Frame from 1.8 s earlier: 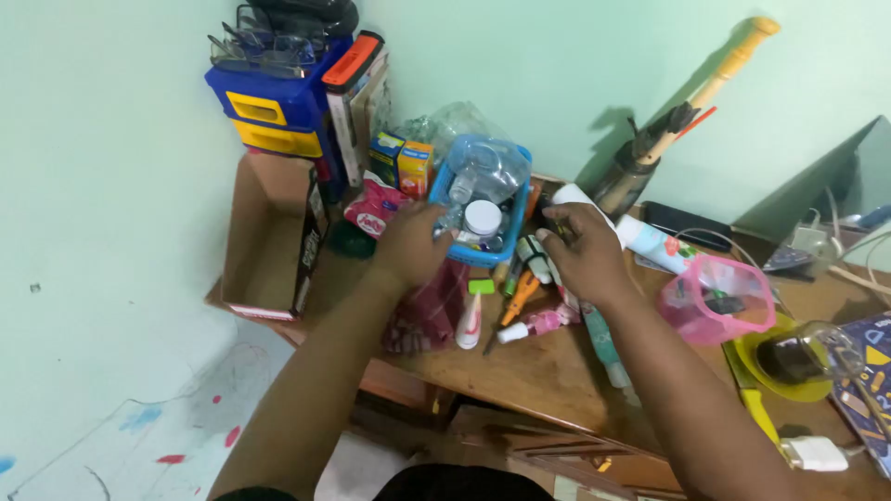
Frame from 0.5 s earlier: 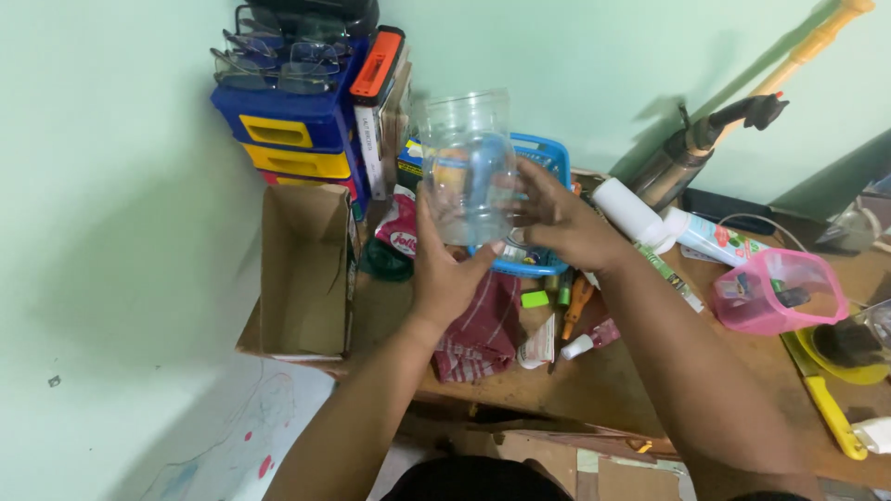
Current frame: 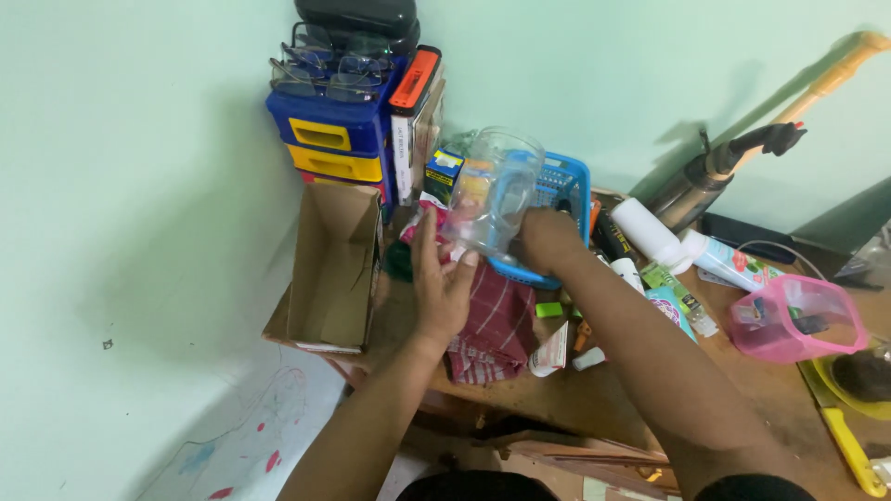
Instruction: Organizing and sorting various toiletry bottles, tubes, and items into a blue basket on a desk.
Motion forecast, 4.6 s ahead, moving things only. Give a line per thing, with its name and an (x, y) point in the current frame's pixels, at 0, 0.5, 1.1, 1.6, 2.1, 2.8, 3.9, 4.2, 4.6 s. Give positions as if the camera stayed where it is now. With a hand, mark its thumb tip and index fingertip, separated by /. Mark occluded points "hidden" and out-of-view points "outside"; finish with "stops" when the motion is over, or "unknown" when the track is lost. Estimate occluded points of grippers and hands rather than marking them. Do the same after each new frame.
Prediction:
clear plastic jar: (491, 191) (488, 197) (471, 234) (451, 249) (460, 243) (458, 246) (469, 253) (470, 254) (455, 244)
crumpled clear plastic wrapper: hidden hidden hidden hidden (505, 128) (482, 214) hidden hidden hidden
crumpled clear plastic wrapper: hidden hidden hidden hidden hidden hidden (480, 136) (495, 108) (493, 198)
left hand: (472, 252)/(429, 207) (492, 260)/(434, 215) (488, 292)/(428, 235) (470, 285)/(399, 241) (479, 284)/(410, 236) (478, 288)/(408, 239) (467, 276)/(411, 229) (467, 276)/(407, 232) (472, 276)/(403, 237)
right hand: (516, 247)/(527, 239) (536, 212)/(536, 197) (507, 211)/(498, 191) (499, 158)/(498, 138) (515, 133)/(510, 120) (499, 209)/(482, 183) (487, 126)/(474, 124) (497, 97)/(492, 89) (501, 183)/(493, 181)

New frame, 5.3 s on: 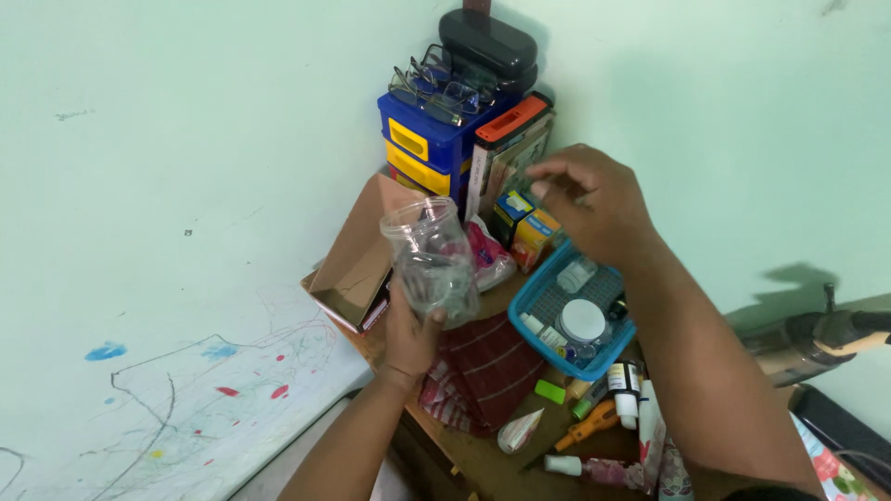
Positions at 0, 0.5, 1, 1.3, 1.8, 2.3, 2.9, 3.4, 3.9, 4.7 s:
clear plastic jar: (433, 262) (466, 275) (468, 274) (467, 273) (462, 274) (462, 267) stops
crumpled clear plastic wrapper: hidden hidden (547, 208) (564, 180) (471, 268) hidden hidden hidden hidden hidden
crumpled clear plastic wrapper: hidden hidden hidden hidden hidden hidden (552, 210) (576, 177) (473, 252) hidden
left hand: (446, 308)/(410, 259) (475, 330)/(417, 261) (475, 331)/(417, 260) (474, 326)/(415, 259) stops
right hand: (539, 190)/(532, 176) (550, 215)/(548, 203) (556, 203)/(550, 200) (579, 163)/(571, 159) (479, 257)/(467, 246) (565, 183)/(557, 167) (569, 213)/(562, 202) (592, 177)/(594, 168) (485, 247)/(483, 237) (569, 158)/(568, 146)

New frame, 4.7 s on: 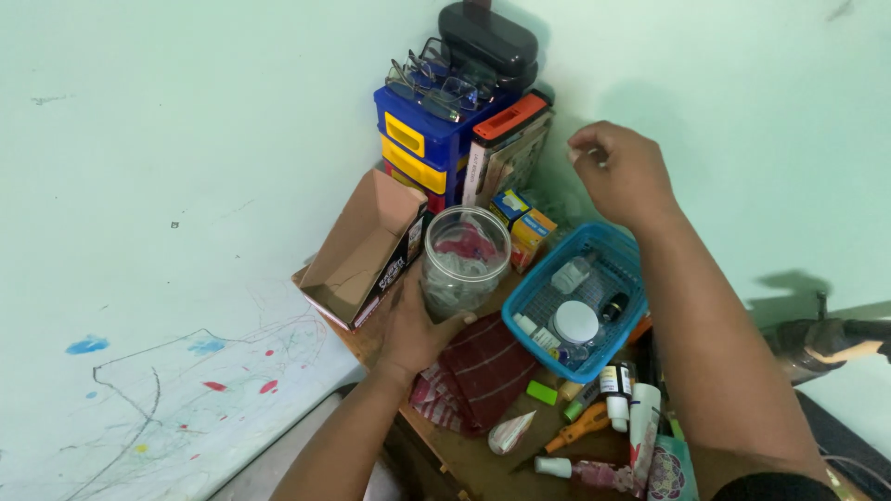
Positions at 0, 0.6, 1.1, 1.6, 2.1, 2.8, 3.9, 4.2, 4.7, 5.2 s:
right hand: (574, 155)/(574, 142) (556, 235)/(548, 223) (570, 174)/(572, 160) (479, 300)/(477, 279) (462, 301)/(461, 268) (543, 213)/(533, 190) (489, 245)/(481, 243) (462, 263)/(449, 255) (561, 155)/(555, 137) (559, 220)/(549, 211)

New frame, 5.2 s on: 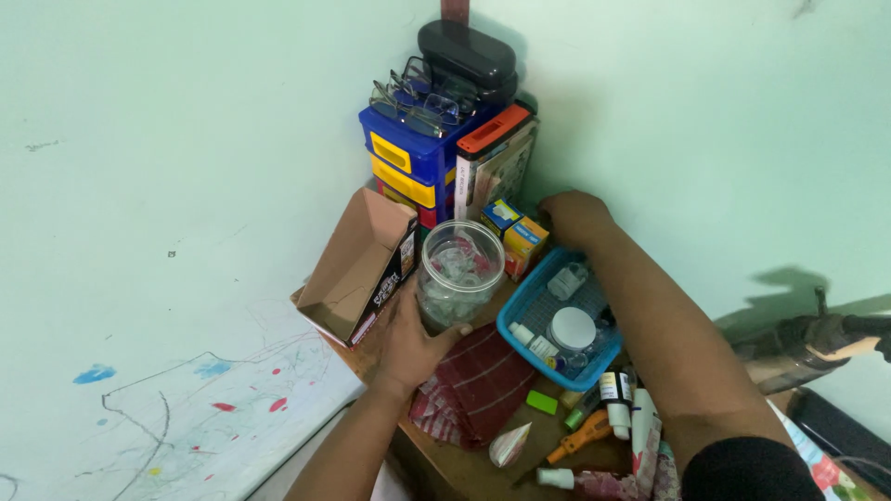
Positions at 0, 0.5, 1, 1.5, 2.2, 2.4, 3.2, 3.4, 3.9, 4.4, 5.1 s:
crumpled clear plastic wrapper: hidden (556, 176) (450, 260) hidden hidden hidden hidden hidden hidden hidden hidden
crumpled clear plastic wrapper: hidden hidden hidden hidden hidden hidden (495, 222) (463, 265) hidden hidden hidden
right hand: (554, 227)/(543, 217) (569, 185)/(575, 180) (462, 271)/(462, 265) (474, 260)/(453, 257) (548, 229)/(534, 208) (555, 229)/(551, 223) (519, 218)/(509, 209) (488, 262)/(474, 258) (437, 323)/(453, 307) (452, 293)/(446, 262) (541, 220)/(533, 205)

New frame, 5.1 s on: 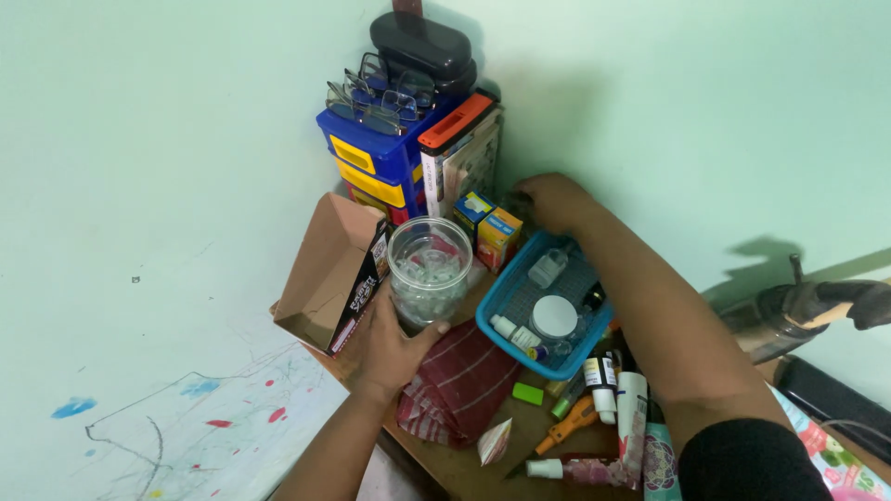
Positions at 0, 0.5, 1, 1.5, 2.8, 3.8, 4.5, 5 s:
crumpled clear plastic wrapper: hidden hidden (523, 167) (430, 245) hidden hidden hidden hidden
right hand: (521, 210)/(512, 195) (524, 226)/(516, 218) (527, 174)/(533, 157) (436, 252)/(433, 223) (531, 224)/(530, 213) (409, 315)/(418, 265) (518, 156)/(513, 144) (525, 227)/(518, 218)

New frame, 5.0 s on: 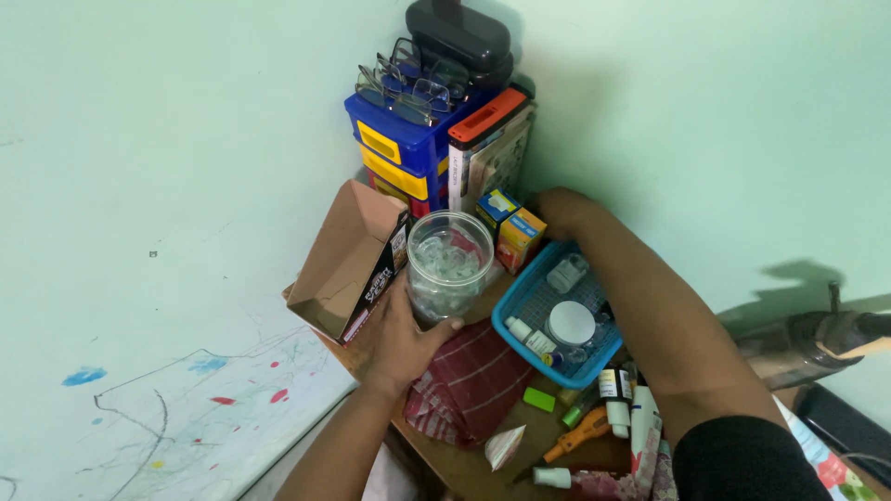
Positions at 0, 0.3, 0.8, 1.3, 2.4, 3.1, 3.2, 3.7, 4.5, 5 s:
crumpled clear plastic wrapper: hidden (538, 200) (505, 204) (446, 257) hidden hidden hidden hidden hidden hidden
small dark blue plastic item: hidden hidden hidden hidden hidden hidden hidden hidden (581, 215) (512, 380)
right hand: (545, 233)/(538, 222) (552, 208)/(549, 196) (519, 212)/(518, 179) (448, 285)/(469, 281) (538, 233)/(524, 226) (534, 233)/(526, 224) (536, 233)/(529, 225) (543, 233)/(534, 223) (573, 191)/(561, 185) (572, 186)/(566, 180)

